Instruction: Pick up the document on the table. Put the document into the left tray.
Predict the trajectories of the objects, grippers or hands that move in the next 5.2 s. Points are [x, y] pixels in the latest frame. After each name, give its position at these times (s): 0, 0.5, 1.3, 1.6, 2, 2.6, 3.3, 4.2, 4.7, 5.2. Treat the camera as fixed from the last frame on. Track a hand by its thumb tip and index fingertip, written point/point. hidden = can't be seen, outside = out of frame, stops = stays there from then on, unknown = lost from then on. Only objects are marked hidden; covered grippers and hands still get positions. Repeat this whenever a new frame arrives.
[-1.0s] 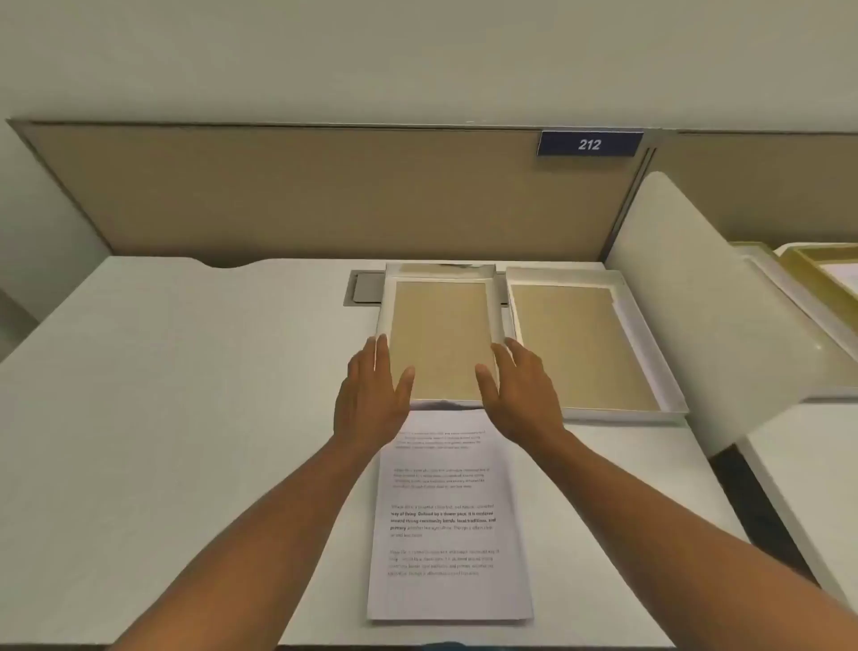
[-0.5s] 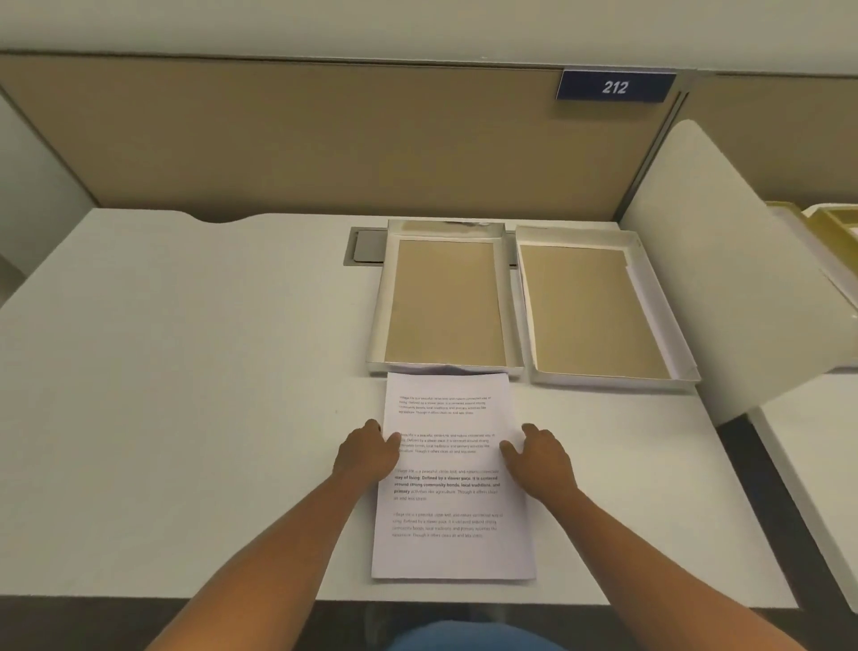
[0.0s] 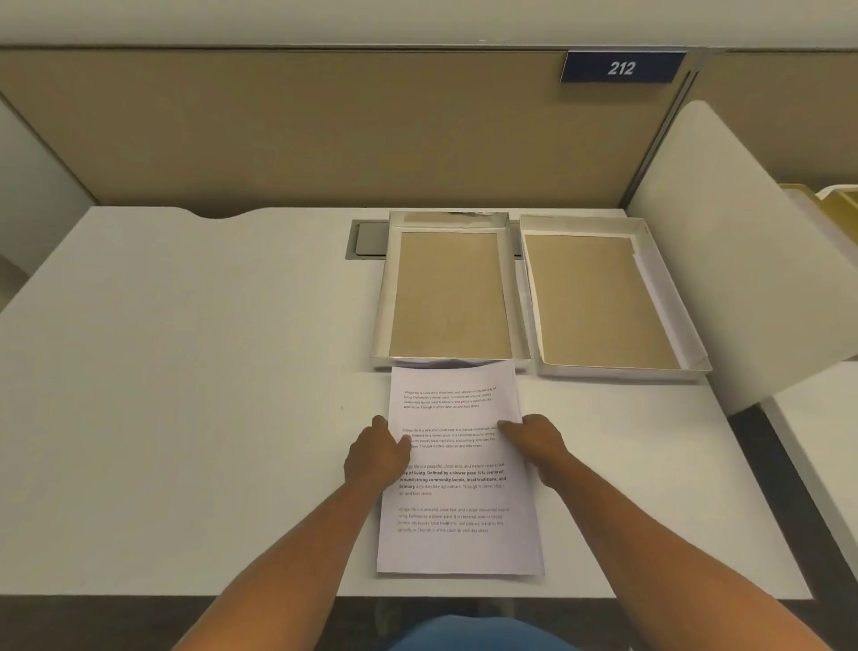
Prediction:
stack of printed white paper: [457, 463] [461, 464] [471, 392] [474, 395] [475, 392] [473, 338] [455, 272] [451, 283] stops
left hand: [407, 434]/[385, 430] [420, 440]/[387, 432] [439, 389]/[436, 386] [438, 394]/[431, 386] [436, 421]/[431, 412] [436, 385]/[429, 370] [433, 308]/[426, 303] [439, 325]/[389, 297] [418, 352]/[396, 323] [425, 353]/[399, 324]
right hand: [499, 422]/[505, 434] [501, 420]/[503, 415] [519, 381]/[514, 367] [522, 393]/[519, 379] [512, 425]/[511, 408] [501, 396]/[499, 383] [485, 301]/[487, 302] [481, 313]/[507, 297] [489, 351]/[501, 293] [485, 350]/[503, 291]

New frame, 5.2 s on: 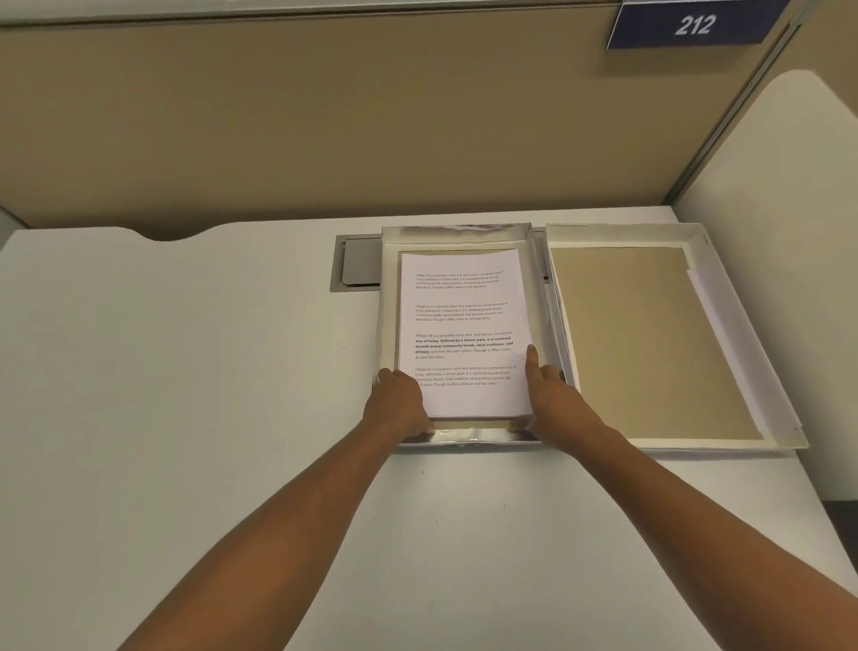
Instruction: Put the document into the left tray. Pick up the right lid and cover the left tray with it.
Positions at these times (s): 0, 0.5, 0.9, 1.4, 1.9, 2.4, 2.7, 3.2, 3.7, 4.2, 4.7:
white cardboard box lid with floral pattern: [657, 336] [657, 336] [657, 336] [657, 336] [657, 336] [664, 337] [671, 334] [649, 260] [491, 183] [462, 291] [463, 304]
left hand: [435, 425]/[400, 383] [435, 317]/[392, 278] [408, 273]/[399, 243] [407, 276]/[399, 257] [417, 281]/[405, 253] [445, 316]/[438, 290] [448, 319]/[445, 291] [437, 327]/[442, 304] [375, 314]/[420, 322] [344, 350]/[360, 354] [369, 344]/[360, 354]
right hand: [511, 420]/[532, 343] [508, 297]/[532, 274] [503, 256]/[513, 250] [505, 262]/[512, 256] [549, 284]/[556, 282] [572, 371]/[577, 374] [608, 369]/[600, 376] [653, 269]/[639, 261] [682, 202]/[649, 174] [576, 336]/[561, 365] [563, 336]/[565, 337]

